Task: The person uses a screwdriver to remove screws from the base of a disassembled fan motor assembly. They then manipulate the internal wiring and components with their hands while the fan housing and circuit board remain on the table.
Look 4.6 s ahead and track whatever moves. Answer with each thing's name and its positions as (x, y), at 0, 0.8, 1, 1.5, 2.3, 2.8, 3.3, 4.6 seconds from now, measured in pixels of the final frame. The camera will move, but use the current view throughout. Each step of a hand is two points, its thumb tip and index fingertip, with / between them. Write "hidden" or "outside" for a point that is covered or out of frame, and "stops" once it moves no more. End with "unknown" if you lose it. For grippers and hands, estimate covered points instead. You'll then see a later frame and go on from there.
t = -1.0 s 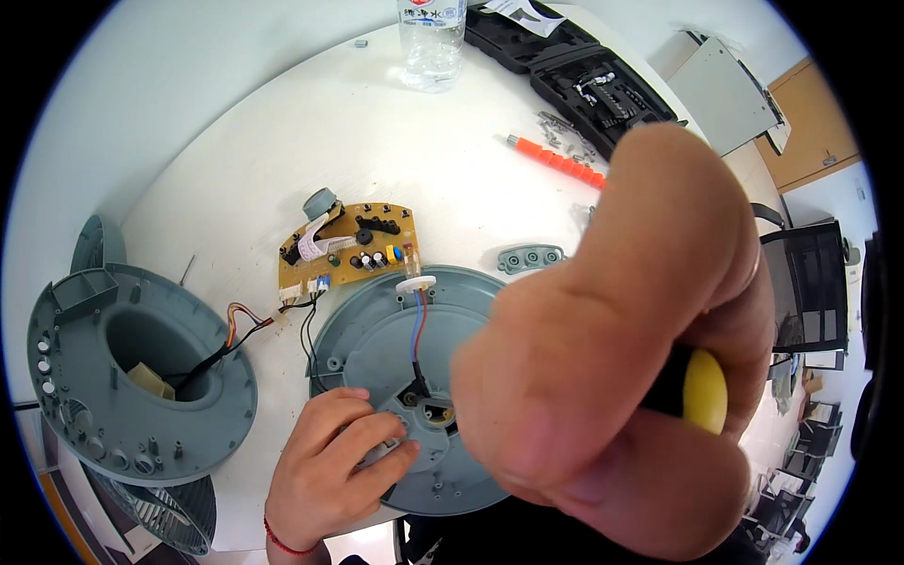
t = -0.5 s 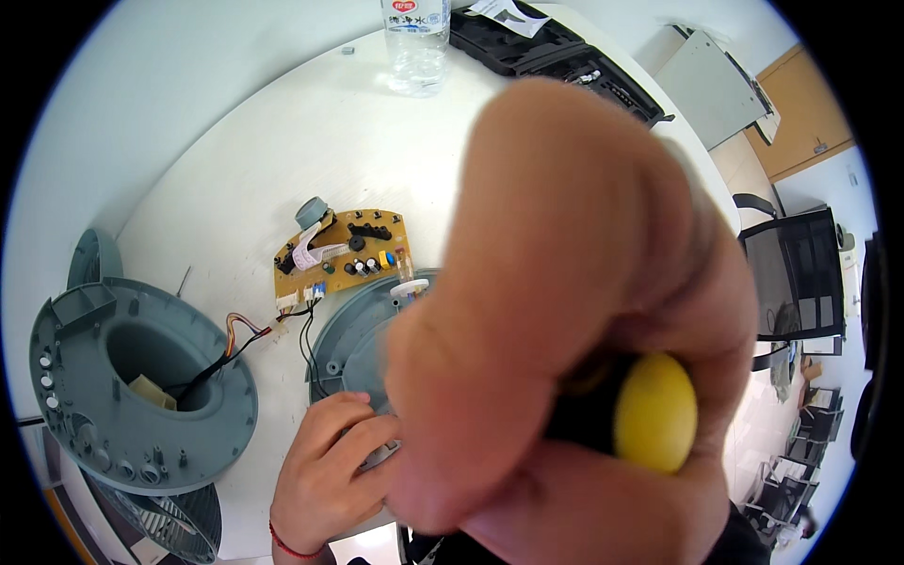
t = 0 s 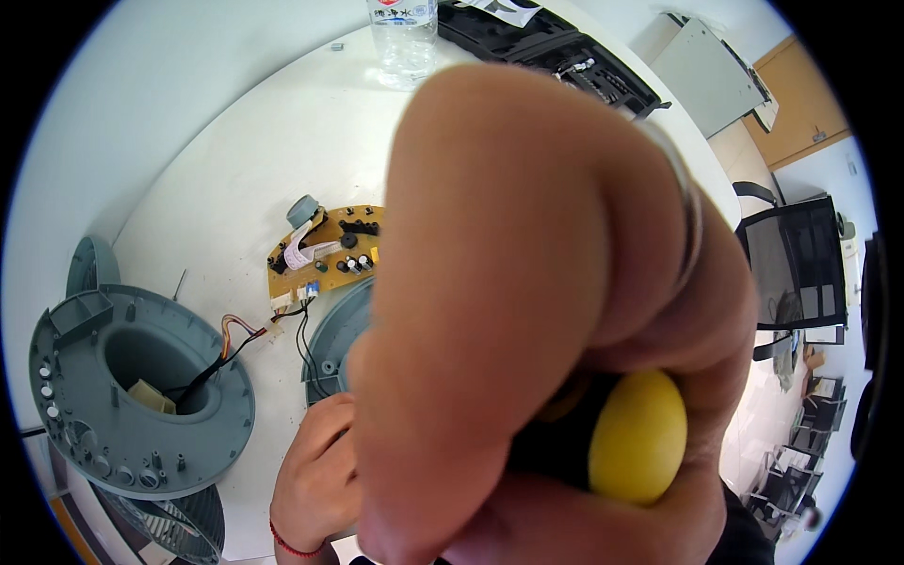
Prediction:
yellow and black screwdriver: (624, 435) (429, 501) outside (634, 289) (666, 334) (578, 377) (598, 412) (599, 405)
small round silver motor with black wires: hidden hidden hidden (383, 449) (365, 437) stops
left hand: (392, 467)/(395, 441) (425, 422)/(415, 364) (410, 458)/(370, 397) (418, 462)/(412, 411) (457, 501)/(438, 501) (436, 500)/(429, 504) (427, 517)/(416, 516) (395, 455)/(340, 414)
right hand: (371, 315)/(374, 264) (467, 302)/(464, 264) (393, 386)/(379, 339) (470, 383)/(449, 354) (612, 337)/(646, 330) (558, 374)/(553, 327) (564, 407)/(567, 350) (557, 411)/(550, 338)

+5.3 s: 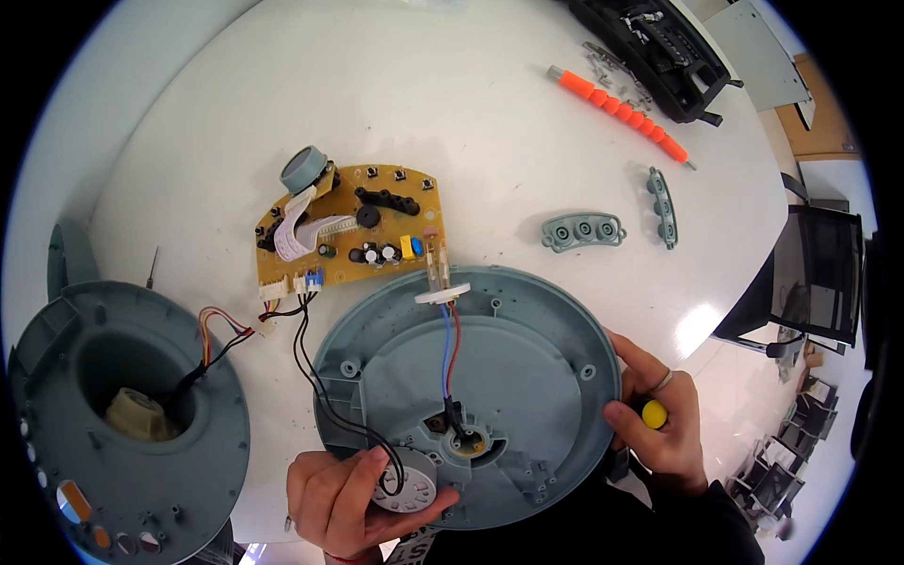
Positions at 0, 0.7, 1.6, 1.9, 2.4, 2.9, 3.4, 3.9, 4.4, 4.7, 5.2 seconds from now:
yellow and black screwdriver: (653, 414) (651, 410) (634, 404) (628, 397) (619, 395) (614, 392) (618, 396) (627, 396) (637, 404) stops
small round silver motor with black wires: (404, 482) (400, 481) (381, 478) (384, 477) (404, 481) (411, 488) stops
left hand: (449, 486)/(372, 452) (446, 490)/(371, 451) (401, 472)/(341, 433) (392, 469)/(340, 427) (388, 484)/(371, 439) (388, 488)/(385, 447) (402, 487)/(388, 451) (405, 489)/(398, 455) (403, 498)/(399, 463) (410, 488)/(405, 462) (413, 490)/(402, 455)
right hand: (609, 413)/(604, 336) (605, 410)/(606, 346) (596, 400)/(595, 340) (593, 396)/(591, 338) (588, 398)/(603, 397) (584, 393)/(582, 335) (589, 398)/(594, 376) (592, 399)/(589, 334) stops

